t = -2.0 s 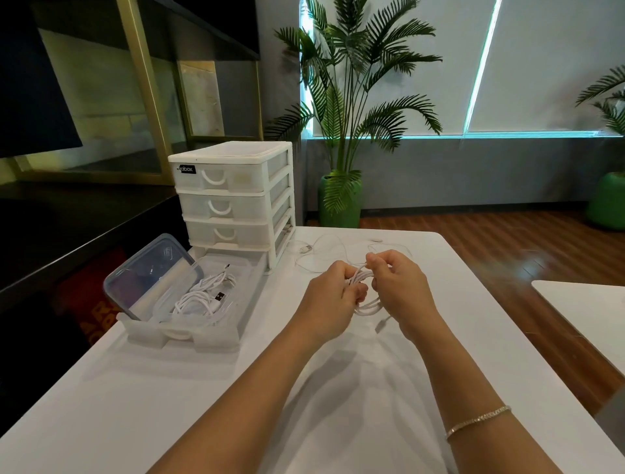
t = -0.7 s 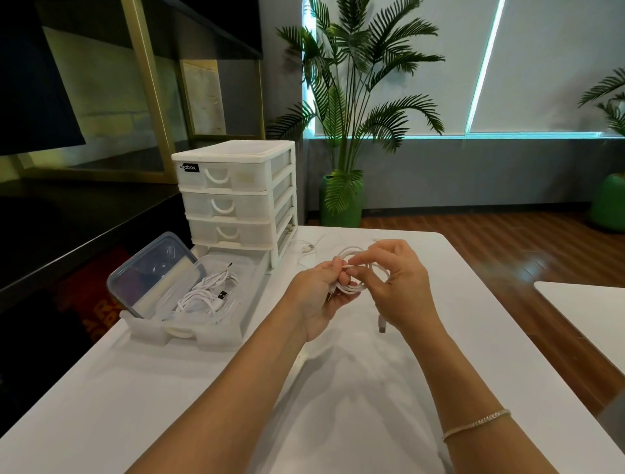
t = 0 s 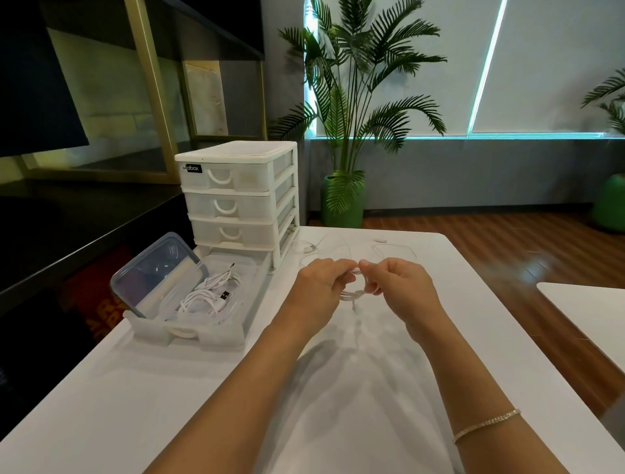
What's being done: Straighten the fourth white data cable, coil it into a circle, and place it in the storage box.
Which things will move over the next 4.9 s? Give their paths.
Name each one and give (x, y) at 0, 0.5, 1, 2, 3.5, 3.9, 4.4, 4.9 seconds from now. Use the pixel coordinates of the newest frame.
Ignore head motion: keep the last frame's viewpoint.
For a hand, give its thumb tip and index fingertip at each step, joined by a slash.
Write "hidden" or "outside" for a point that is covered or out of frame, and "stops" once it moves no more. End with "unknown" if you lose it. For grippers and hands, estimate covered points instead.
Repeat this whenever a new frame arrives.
white data cable: (353, 283) (351, 281) (369, 293) (356, 289) (345, 283) (344, 281) (364, 288) (368, 315)
left hand: (344, 270)/(358, 254) (340, 269)/(349, 259) (368, 284)/(369, 266) (357, 268)/(359, 276) (348, 263)/(351, 260) (347, 258)/(352, 259) (359, 261)/(356, 259) (370, 282)/(374, 275)
right hand: (363, 256)/(363, 281) (366, 254)/(366, 276) (377, 256)/(371, 269) (351, 268)/(356, 252) (360, 258)/(357, 282) (377, 250)/(363, 266) (384, 254)/(363, 274) (356, 257)/(361, 273)

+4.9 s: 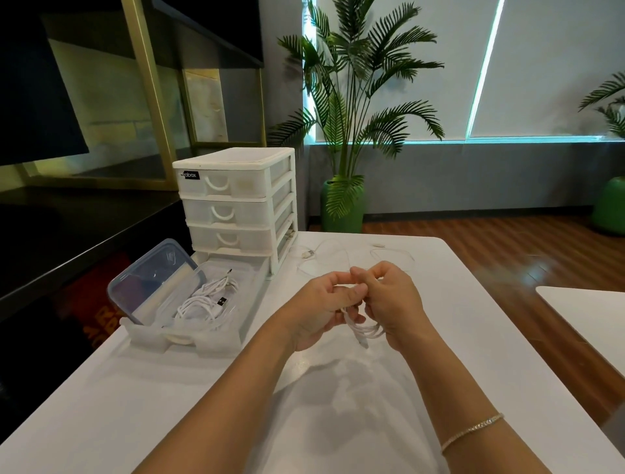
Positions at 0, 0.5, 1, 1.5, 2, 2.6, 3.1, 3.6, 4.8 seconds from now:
white data cable: (364, 321) (367, 310) (369, 305) (354, 304) (349, 294) (337, 284) (337, 287) (339, 285) (354, 276)
left hand: (366, 287)/(371, 281) (367, 290)/(362, 268) (370, 280)/(372, 269) (350, 283)/(360, 290) (347, 271)/(354, 280) (337, 255)/(343, 262) (334, 257)/(346, 266) (334, 255)/(341, 260) (353, 294)/(355, 268)
right hand: (353, 262)/(357, 278) (357, 263)/(357, 285) (371, 278)/(356, 289) (356, 293)/(363, 273) (354, 282)/(348, 280) (359, 269)/(347, 285) (352, 277)/(348, 282) (344, 275)/(332, 272) (349, 283)/(353, 287)

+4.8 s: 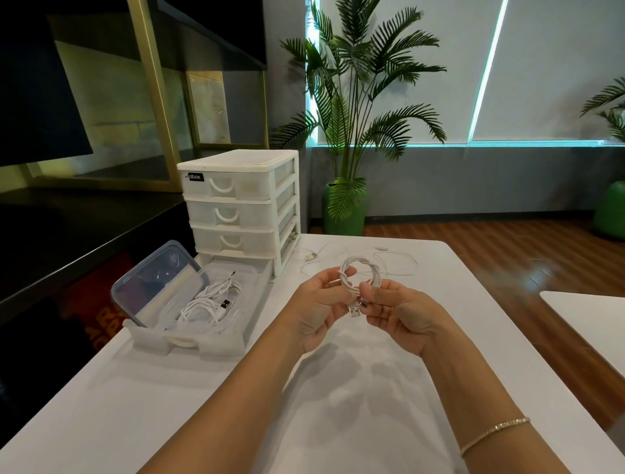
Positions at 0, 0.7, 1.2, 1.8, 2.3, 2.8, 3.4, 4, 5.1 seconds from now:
white data cable: (359, 280) (358, 280) (362, 274) (360, 278) (361, 284) (364, 291) (358, 287) (352, 285) (355, 277)
left hand: (358, 298)/(360, 272) (351, 301)/(358, 280) (359, 286)/(362, 283) (358, 283)/(358, 285) (359, 282)/(350, 285) (363, 285)/(352, 289) (350, 270)/(354, 282) (344, 268)/(347, 279) (341, 266)/(354, 272)
right hand: (353, 287)/(358, 291) (353, 276)/(360, 281) (358, 272)/(366, 274) (353, 285)/(367, 282) (351, 304)/(365, 301) (352, 311)/(357, 305) (357, 283)/(345, 299) (340, 293)/(337, 299) (359, 274)/(350, 281)

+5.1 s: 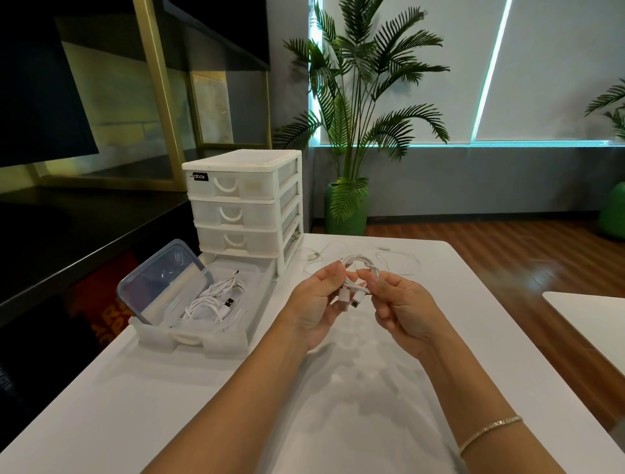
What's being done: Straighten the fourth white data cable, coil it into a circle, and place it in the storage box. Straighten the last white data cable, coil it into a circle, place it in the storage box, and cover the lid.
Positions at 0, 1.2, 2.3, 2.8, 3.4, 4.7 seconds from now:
white data cable: (357, 277) (229, 275) (236, 283) stops
white data cable: (354, 258) (354, 258) (361, 262) (366, 261) (366, 273) (393, 273)
left hand: (344, 265)/(357, 271) (225, 266)/(223, 267) (321, 276)/(324, 267) (360, 290)/(355, 290) (315, 259)/(313, 254) (348, 269)/(364, 288)
right hand: (362, 273)/(353, 280) (348, 279)/(343, 282) (375, 273)/(371, 272) (375, 278)/(369, 275) (375, 279)/(370, 276) (354, 279)/(350, 281)

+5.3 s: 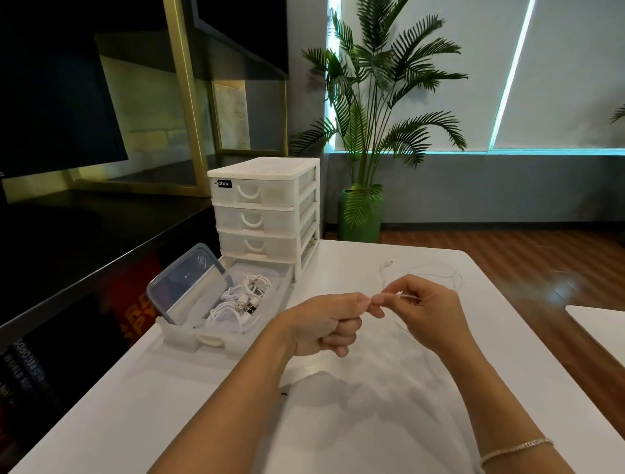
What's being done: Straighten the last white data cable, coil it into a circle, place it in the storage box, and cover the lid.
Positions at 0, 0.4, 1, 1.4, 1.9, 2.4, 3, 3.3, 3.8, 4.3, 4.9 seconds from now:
white data cable: (410, 295) (416, 296) (409, 305) (404, 318) (388, 328) (384, 326) (378, 322) (379, 324) (373, 308) (356, 316) (378, 316)
left hand: (366, 299)/(380, 317) (364, 313)/(382, 299) (346, 280)/(356, 265) (366, 292)/(384, 296) (368, 285)/(395, 303) (367, 284)/(379, 298) (362, 279)/(386, 276) (367, 281)/(392, 285) (335, 259)/(345, 274) (326, 256)/(343, 259) (364, 290)/(372, 315)
right hand: (373, 293)/(383, 297) (390, 279)/(383, 280) (357, 315)/(356, 314) (378, 288)/(373, 287) (385, 275)/(378, 276) (386, 277)/(374, 277) (383, 276)/(363, 274) (381, 283)/(363, 275) (375, 282)/(361, 278) (348, 318)/(344, 315) (376, 290)/(375, 288)

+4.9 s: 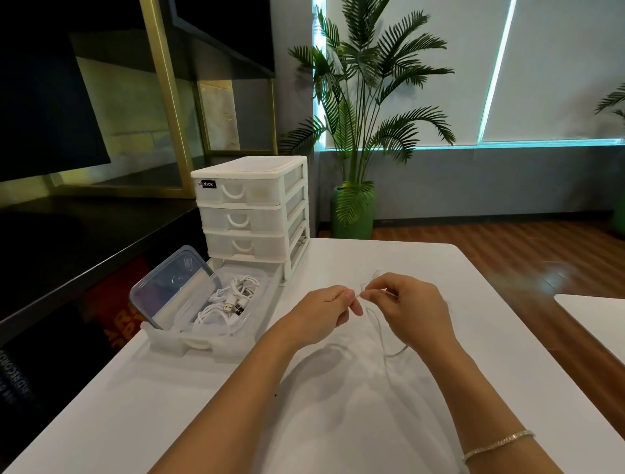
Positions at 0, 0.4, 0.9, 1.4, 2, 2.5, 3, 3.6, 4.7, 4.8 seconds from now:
white data cable: (366, 312) (353, 289) (344, 279) (359, 293) (331, 294) (346, 304) (355, 308) (336, 293) (346, 304) (351, 304)
left hand: (352, 286)/(361, 311) (325, 256)/(331, 272) (278, 247)/(307, 238) (345, 265)/(365, 282) (309, 254)/(334, 248) (337, 275)/(341, 272) (350, 277)/(344, 307) (302, 249)/(326, 251) (348, 273)/(346, 262) (353, 276)/(353, 262)
right hand: (364, 286)/(363, 285) (372, 278)/(365, 280) (381, 310)/(369, 290) (371, 275)/(365, 254) (339, 302)/(331, 289) (349, 293)/(351, 289) (361, 276)/(362, 280) (349, 288)/(346, 304) (349, 297)/(351, 295) (355, 293)/(352, 294)

